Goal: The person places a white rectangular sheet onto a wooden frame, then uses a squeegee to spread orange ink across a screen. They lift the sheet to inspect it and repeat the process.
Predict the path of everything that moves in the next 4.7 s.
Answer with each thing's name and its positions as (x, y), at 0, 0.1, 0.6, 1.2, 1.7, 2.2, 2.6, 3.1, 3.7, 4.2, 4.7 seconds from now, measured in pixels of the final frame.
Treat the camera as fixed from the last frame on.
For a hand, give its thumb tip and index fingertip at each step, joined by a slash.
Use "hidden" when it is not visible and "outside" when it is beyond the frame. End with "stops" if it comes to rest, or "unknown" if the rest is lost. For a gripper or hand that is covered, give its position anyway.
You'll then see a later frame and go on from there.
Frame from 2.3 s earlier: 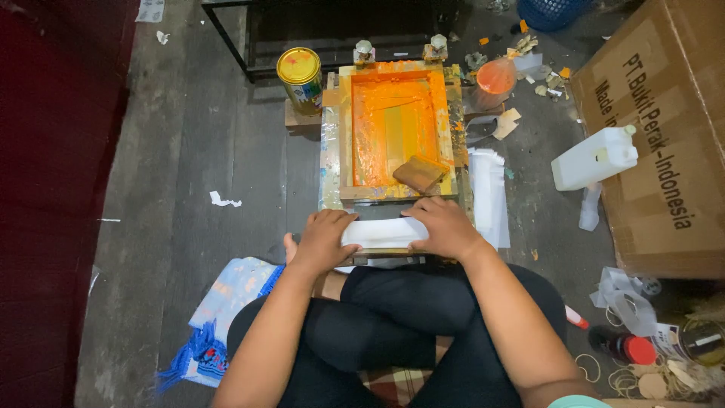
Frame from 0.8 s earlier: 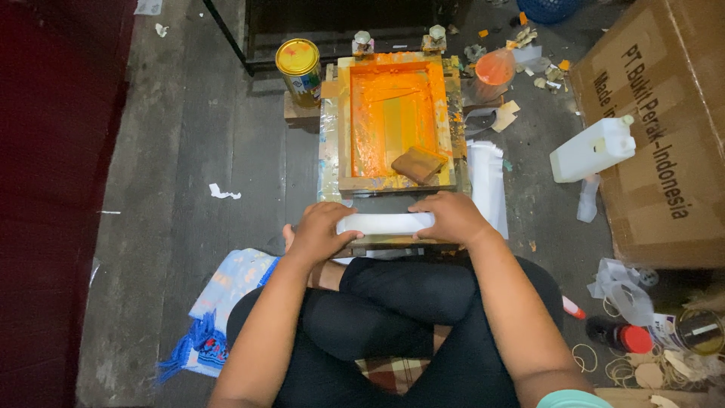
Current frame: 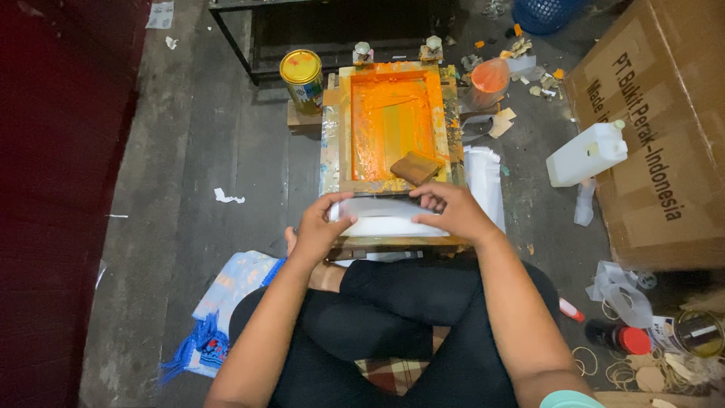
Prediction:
translucent white strip: (383, 207) (375, 197) (373, 198) (390, 188) (407, 200) (414, 202) (408, 198) (393, 191) (377, 186) stops
left hand: (357, 219)/(351, 193) (354, 208)/(347, 185) (338, 209)/(330, 190) (339, 198)/(336, 182) (353, 206)/(352, 198) (364, 207)/(362, 203) (356, 205)/(356, 201) (341, 198)/(342, 193) (323, 192)/(323, 186) stops
right hand: (416, 219)/(412, 194) (422, 209)/(417, 185) (414, 188)/(415, 164) (416, 183)/(411, 171) (382, 205)/(382, 212) (384, 209)/(383, 213) (391, 201)/(392, 206) (407, 192)/(408, 192) (424, 178)/(421, 169) stops

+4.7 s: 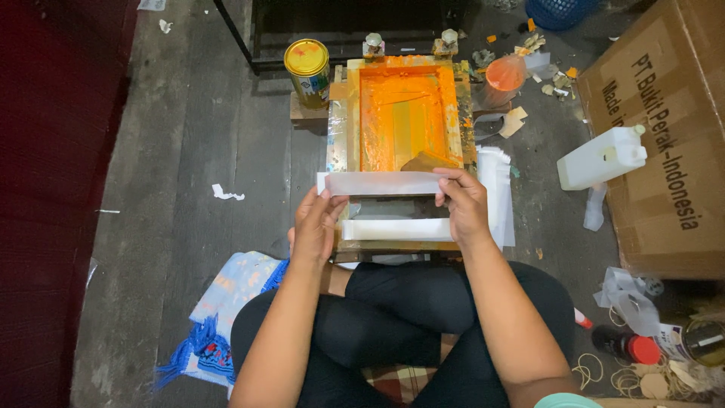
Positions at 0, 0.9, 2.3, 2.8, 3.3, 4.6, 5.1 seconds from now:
translucent white strip: (383, 184) (345, 211) (382, 187) (388, 184) (389, 183) (389, 182) (396, 184)
left hand: (327, 191)/(330, 184) (381, 210)/(383, 194) (342, 192)/(342, 187) (333, 191)/(328, 182) (332, 192)/(328, 184) (323, 195)/(326, 191) (342, 195)/(333, 180)
right hand: (441, 181)/(437, 169) (398, 206)/(393, 194) (440, 183)/(437, 172) (446, 179)/(444, 169) (445, 181)/(442, 172) (450, 181)/(445, 179) (457, 189)/(453, 168)

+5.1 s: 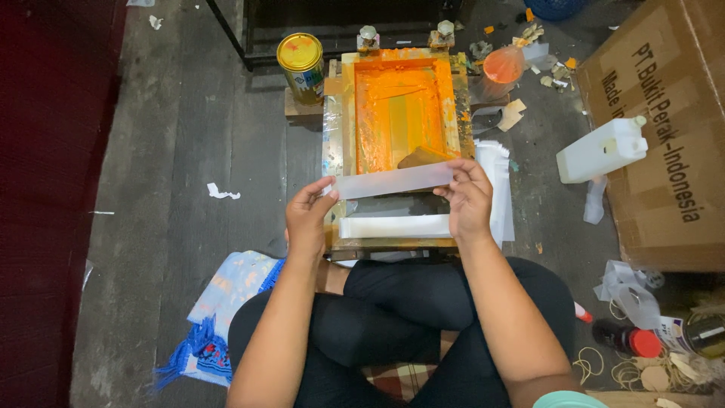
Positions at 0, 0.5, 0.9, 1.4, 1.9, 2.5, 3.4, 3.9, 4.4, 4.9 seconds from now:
translucent white strip: (393, 181) (399, 183) (410, 198) (423, 207) (416, 203) (402, 198) (373, 187) (376, 186) (358, 203) (359, 208)
left hand: (338, 193)/(329, 178) (344, 195)/(333, 181) (364, 206)/(353, 194) (380, 216)/(370, 205) (370, 212)/(362, 200) (348, 202)/(337, 187) (321, 192)/(307, 176) (325, 189)/(321, 170) (372, 207)/(369, 188) (382, 213)/(385, 204)
right hand: (455, 185)/(450, 164) (422, 191)/(411, 171) (393, 205)/(388, 210) (383, 212)/(375, 200) (392, 204)/(385, 192) (404, 198)/(399, 185) (424, 182)/(419, 169) (429, 181)/(423, 170) (410, 193)/(405, 182) (401, 201)/(396, 188)

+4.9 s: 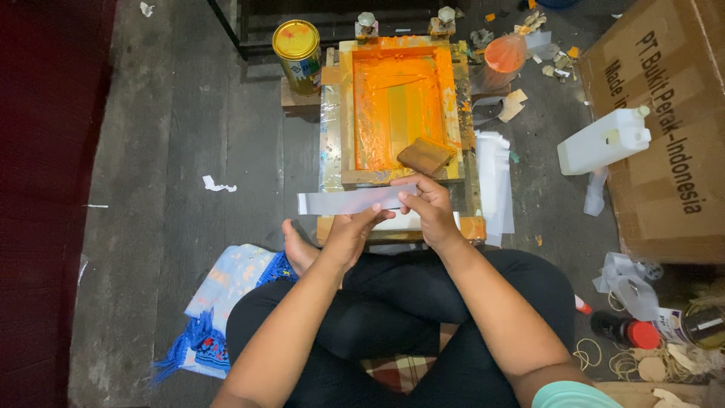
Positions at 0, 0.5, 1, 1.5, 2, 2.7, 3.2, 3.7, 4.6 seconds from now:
translucent white strip: (357, 201) (360, 195) (369, 183) (378, 178) (391, 175) (398, 176) (397, 193) (385, 202) (382, 222)
wooden squeegee: (425, 156) (425, 156) (425, 156) (425, 156) (425, 156) (425, 156) (425, 156) (425, 156) (424, 132)
left hand: (381, 205)/(384, 197) (368, 197)/(369, 190) (348, 188)/(350, 177) (328, 182)/(324, 167) (342, 185)/(336, 176) (387, 229)/(385, 208) (391, 241)/(394, 218) (382, 244)/(386, 220) (372, 252)/(380, 233)
right hand: (400, 194)/(394, 181) (409, 188)/(404, 176) (422, 179)/(419, 167) (431, 172)/(425, 160) (418, 177)/(424, 171) (412, 149)/(422, 126) (416, 151)/(408, 141) (413, 185)/(407, 147) (421, 163)/(427, 132)

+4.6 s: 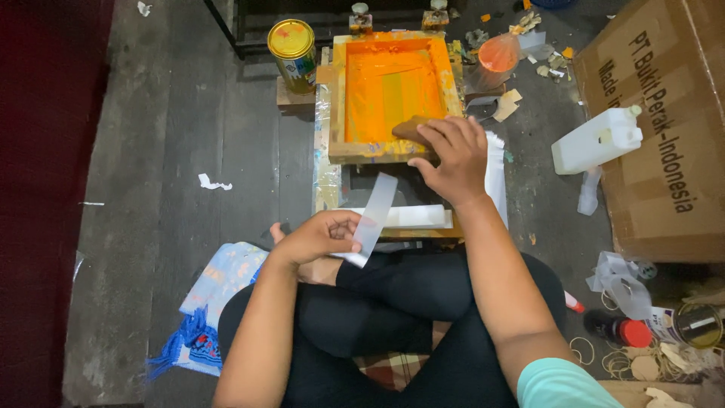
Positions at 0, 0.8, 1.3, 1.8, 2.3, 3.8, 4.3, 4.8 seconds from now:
translucent white strip: (374, 219) (391, 167) (391, 159) (390, 154) (391, 153) hidden hidden hidden
wooden squeegee: (413, 129) (420, 98) (407, 86) (407, 86) (407, 86) (401, 116) (410, 138) (391, 107)
wooden screen frame with orange ink: (395, 95) (397, 79) (396, 80) (394, 81) (398, 79) (389, 106) (391, 107) (387, 102)
left hand: (364, 249)/(373, 230) (396, 203)/(385, 194) (411, 203)/(392, 181) (413, 191)/(390, 169) (413, 196)/(393, 172) (364, 184)/(346, 155) (370, 196)/(352, 167) (372, 183)/(349, 159)
right hand: (415, 161)/(419, 130) (413, 130)/(435, 96) (412, 132)/(432, 107) (412, 135)/(431, 112) (410, 134)/(433, 106) (397, 133)/(407, 112) (422, 142)/(410, 133) (404, 109)/(390, 102)

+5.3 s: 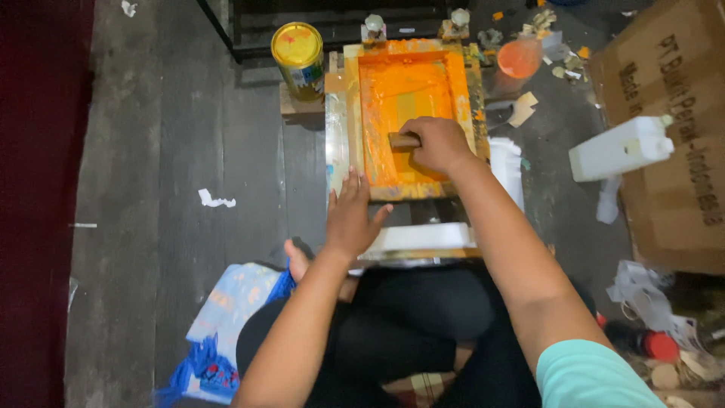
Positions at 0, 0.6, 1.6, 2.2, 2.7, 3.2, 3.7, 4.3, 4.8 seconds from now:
wooden squeegee: (406, 141) (414, 175) (412, 174) (414, 170) (403, 132) (413, 175) (412, 162) (403, 144) (411, 180)
left hand: (391, 207)/(363, 174) (388, 218)/(365, 189) (385, 215)/(363, 181) (386, 218)/(365, 185) (386, 205)/(362, 173) (384, 222)/(364, 189) (384, 218)/(363, 185) (380, 207)/(359, 173) (387, 219)/(361, 192)
right hand: (422, 149)/(402, 137) (429, 186)/(412, 169) (426, 185)/(409, 168) (431, 179)/(411, 170) (415, 146)/(400, 124) (429, 188)/(409, 170) (427, 172)/(412, 160) (418, 158)/(403, 132) (428, 192)/(410, 172)

